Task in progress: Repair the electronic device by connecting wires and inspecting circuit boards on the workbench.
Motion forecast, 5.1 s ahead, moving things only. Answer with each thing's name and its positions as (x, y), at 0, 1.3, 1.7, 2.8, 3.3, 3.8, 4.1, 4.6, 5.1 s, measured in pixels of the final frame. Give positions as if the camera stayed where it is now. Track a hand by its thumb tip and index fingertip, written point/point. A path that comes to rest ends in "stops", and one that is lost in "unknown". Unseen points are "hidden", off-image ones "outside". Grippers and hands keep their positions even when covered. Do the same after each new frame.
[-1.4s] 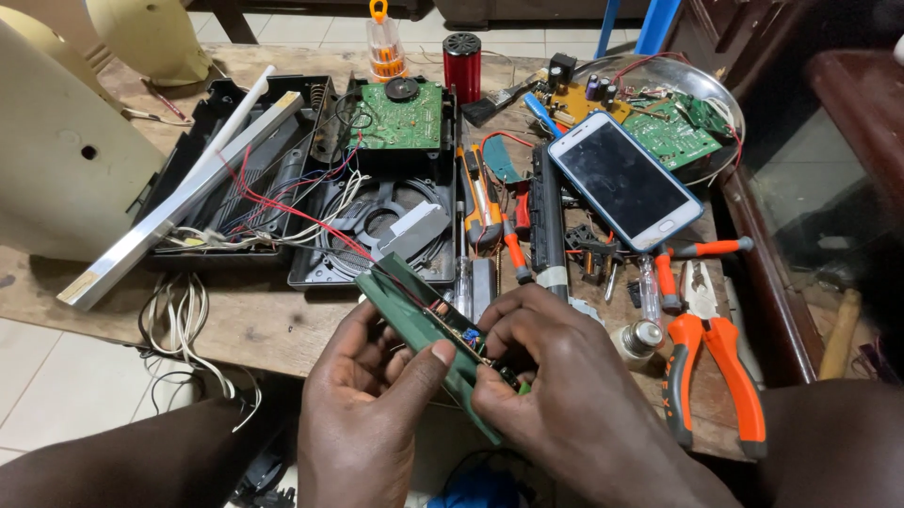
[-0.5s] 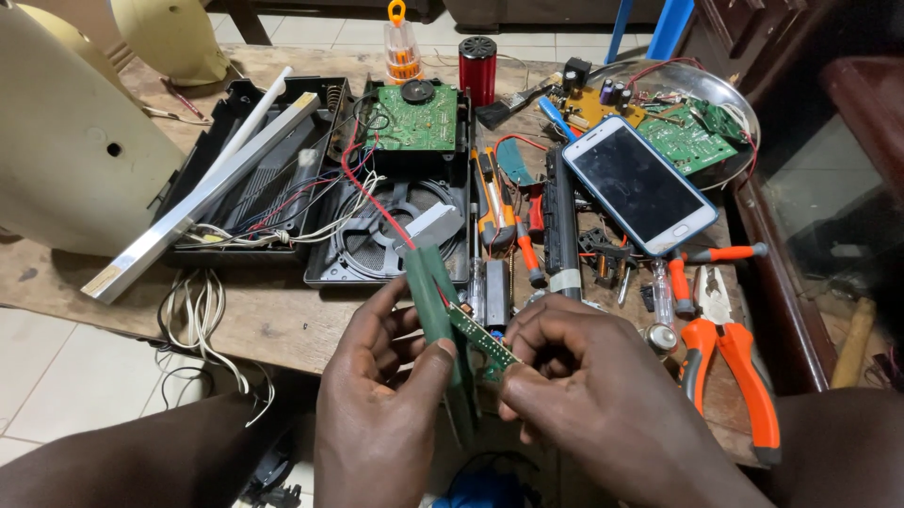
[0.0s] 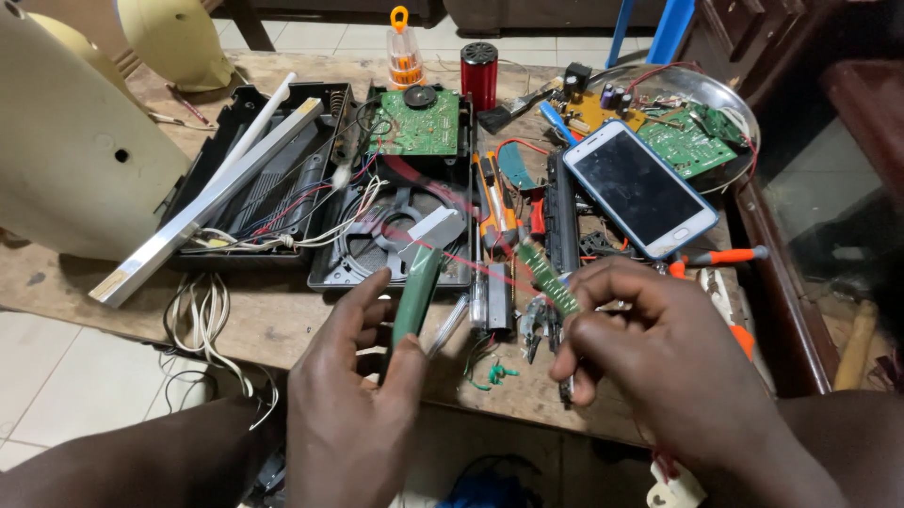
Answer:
green plastic casing: (411, 313) (462, 268) stops
narrow circuit board with red wires and connectors: (559, 294) (464, 313) (464, 320) (423, 310) (433, 312) (433, 310) (435, 318) (453, 321) (441, 322)
left hand: (405, 343)/(382, 267) (462, 318)/(466, 306) (448, 313)/(455, 280) (405, 302)/(410, 290) (417, 311)/(426, 278) (435, 318)/(434, 277) (439, 330)/(437, 275) (451, 332)/(449, 275) (429, 328)/(438, 272)
right hand: (571, 326)/(575, 345) (488, 352)/(486, 322) (508, 333)/(500, 318) (697, 52)/(697, 56) unknown

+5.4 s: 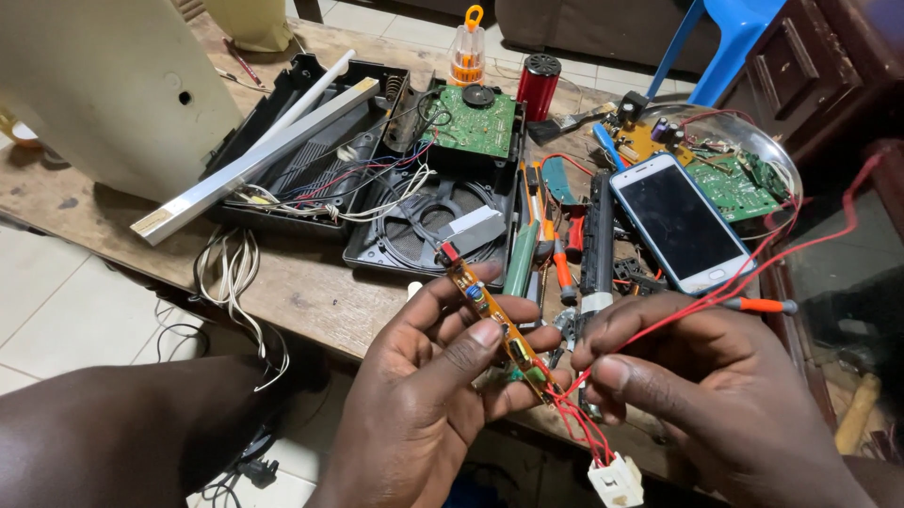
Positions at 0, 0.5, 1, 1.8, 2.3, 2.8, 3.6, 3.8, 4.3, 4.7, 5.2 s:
narrow circuit board with red wires and connectors: (499, 323) (494, 309) (485, 312) (497, 320) (541, 366) (571, 409) (584, 434) (586, 441) (575, 432) (571, 432) (535, 429)
left hand: (495, 329)/(497, 272) (522, 356)/(485, 256) (510, 351)/(476, 269) (521, 364)/(505, 283) (548, 371)/(562, 319) (580, 407)/(614, 366) (607, 452)/(642, 391) (594, 460)/(636, 413) (579, 410)/(594, 390) (570, 406)/(594, 390) (531, 356)/(579, 363)
right hand: (598, 368)/(596, 356) (591, 395)/(581, 320) (570, 403)/(561, 332) (578, 376)/(567, 357) (577, 374)/(562, 373) (592, 363)/(584, 342) (626, 339)/(630, 323) (622, 346)/(651, 339) (591, 369)/(634, 365) (597, 359)/(634, 353) (609, 355)/(614, 351)

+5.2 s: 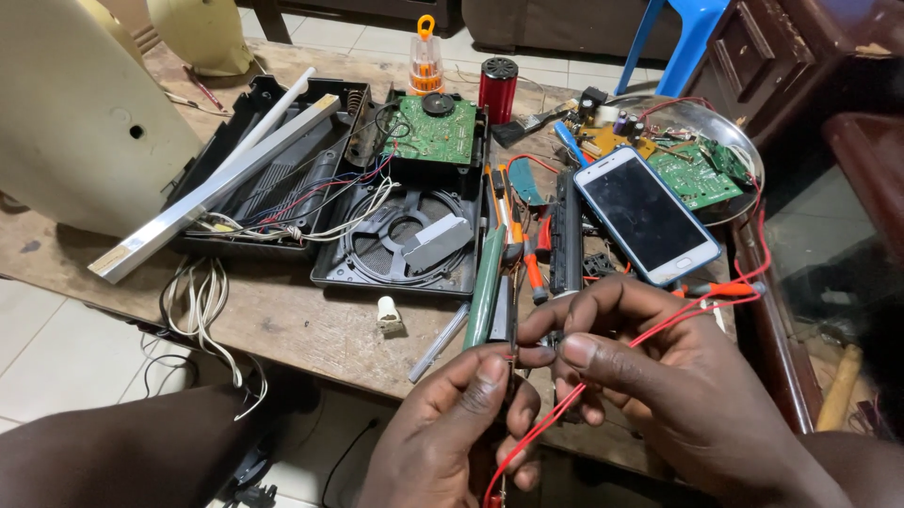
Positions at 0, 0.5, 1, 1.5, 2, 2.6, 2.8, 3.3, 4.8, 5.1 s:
narrow circuit board with red wires and connectors: (506, 430) (501, 431) (509, 416) (521, 414) (541, 439) (478, 418) (480, 429) (482, 408) (499, 396) (504, 408)
left hand: (498, 358)/(548, 360) (491, 361)/(527, 357) (501, 370)/(520, 361) (552, 426)/(529, 403) (573, 441)/(535, 420) (468, 337)/(457, 331) (455, 330)/(456, 321) (444, 331)/(453, 310) (473, 348)/(455, 319) (493, 362)/(478, 324)
right hand: (571, 350)/(577, 346) (597, 335)/(580, 352) (539, 357)/(548, 355) (557, 324)/(572, 318) (633, 272)/(650, 274) (714, 239)/(681, 207) (680, 251)/(649, 219) (580, 317)/(564, 314) (518, 406)/(512, 376) (506, 404)/(493, 369)

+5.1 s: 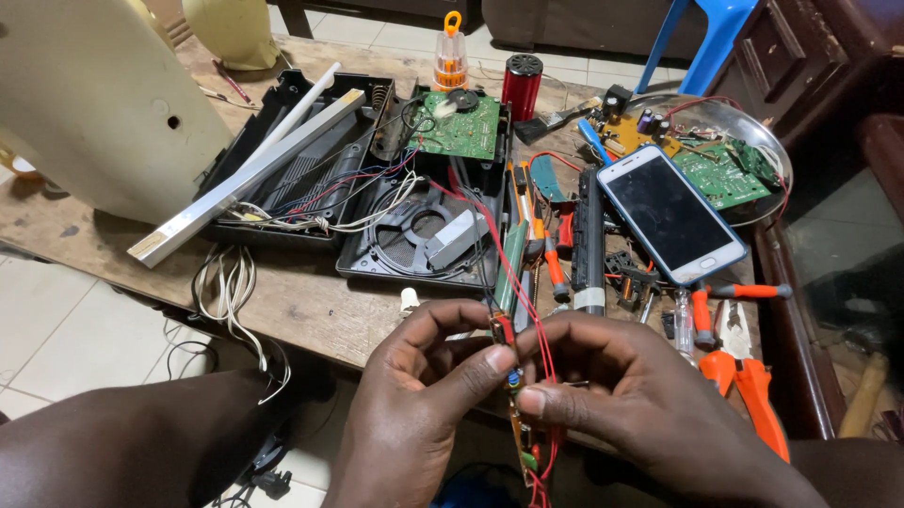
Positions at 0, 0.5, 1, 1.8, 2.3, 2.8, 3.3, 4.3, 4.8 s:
narrow circuit board with red wires and connectors: (517, 402) (524, 408) (555, 458) (512, 475) (483, 486) (495, 475) (492, 476) (512, 463) (516, 457)
left hand: (508, 356)/(493, 319) (509, 355)/(498, 323) (556, 426)/(559, 360) (391, 299)/(417, 286) (348, 290)/(348, 258) (368, 295)/(373, 263) (353, 291)/(368, 263) (430, 318)/(431, 295) (464, 339)/(462, 298)
right hand: (519, 398)/(507, 364) (537, 366)/(524, 347) (560, 328)/(541, 310) (454, 438)/(472, 476) (464, 414)/(444, 425) (537, 327)/(479, 388) (565, 302)/(509, 351) (527, 330)/(503, 368) (546, 317)/(531, 366)

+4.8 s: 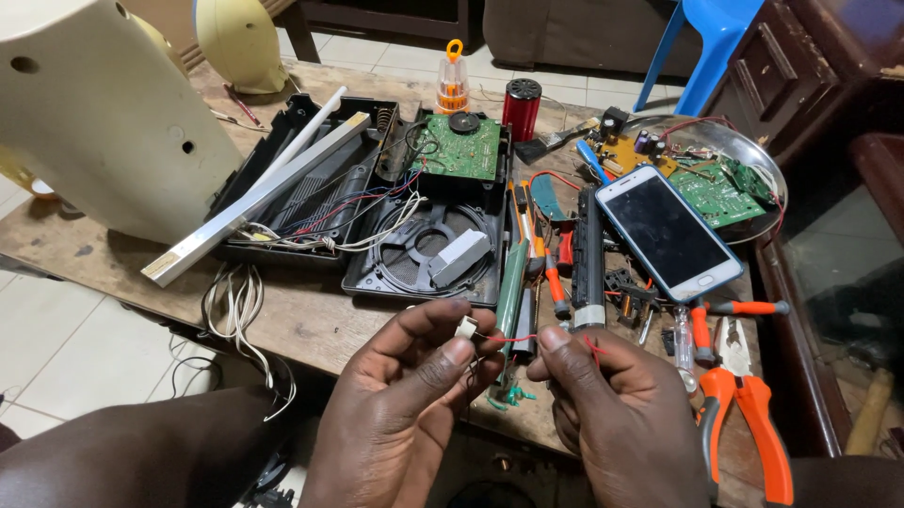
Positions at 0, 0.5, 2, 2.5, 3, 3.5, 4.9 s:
narrow circuit board with red wires and connectors: (520, 468) (511, 460) (484, 489) (521, 479) (513, 462) (485, 434) hidden
small white plastic lamp socket: (415, 327) (415, 327) (415, 327) (442, 316) (364, 274) (307, 264) (485, 349)
left hand: (468, 351)/(466, 312) (389, 312)/(391, 285) (436, 332)/(389, 291) (423, 310)/(444, 287) (329, 283)/(358, 248) (277, 274)/(302, 244) (455, 357)/(478, 304)
right hand: (548, 330)/(534, 379) (559, 326)/(536, 368) (551, 331)/(502, 358) (529, 343)/(501, 366) (585, 306)/(559, 332) (585, 313)/(571, 328) (524, 381)/(526, 403)

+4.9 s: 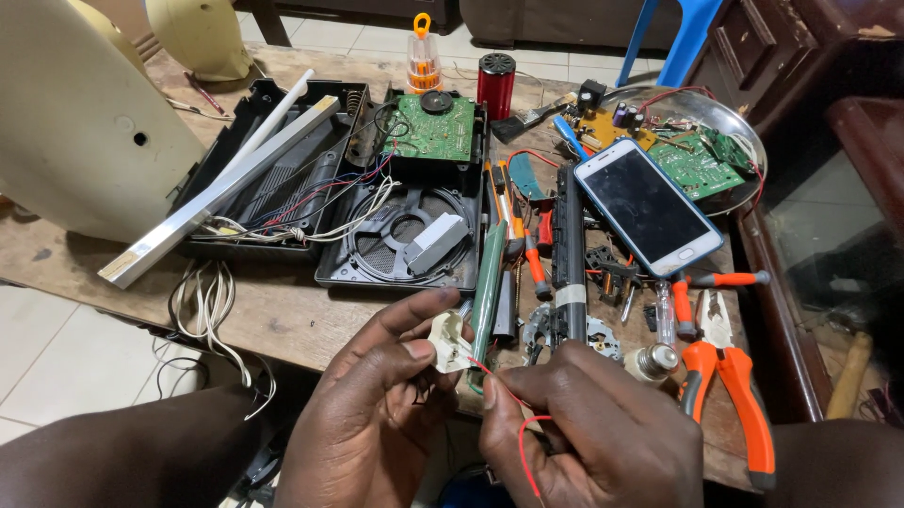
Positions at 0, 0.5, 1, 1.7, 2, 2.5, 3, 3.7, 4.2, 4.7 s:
narrow circuit board with red wires and connectors: hidden hidden hidden (506, 472) (516, 476) (518, 476) (507, 463) (494, 446) (484, 443) (462, 423)
small white plastic lamp socket: (451, 343) (452, 343) (455, 336) (456, 328) (466, 339) (477, 345) (491, 349) (470, 329) (440, 350) (384, 323)
left hand: (430, 349)/(454, 293) (432, 350)/(454, 294) (437, 342)/(448, 283) (434, 340)/(449, 291) (444, 347)/(463, 311) (452, 351)/(472, 318) (469, 364)/(481, 321) (459, 346)/(466, 312) (477, 359)/(479, 328) (423, 336)/(428, 307)
right hand: (496, 372)/(501, 395) (497, 373)/(498, 399) (484, 379)/(482, 369) (496, 366)/(480, 316) (502, 363)/(497, 337) (512, 368)/(519, 375) (522, 369)/(522, 376) (508, 361)/(507, 339) (479, 378)/(492, 355) (418, 444)/(409, 404)

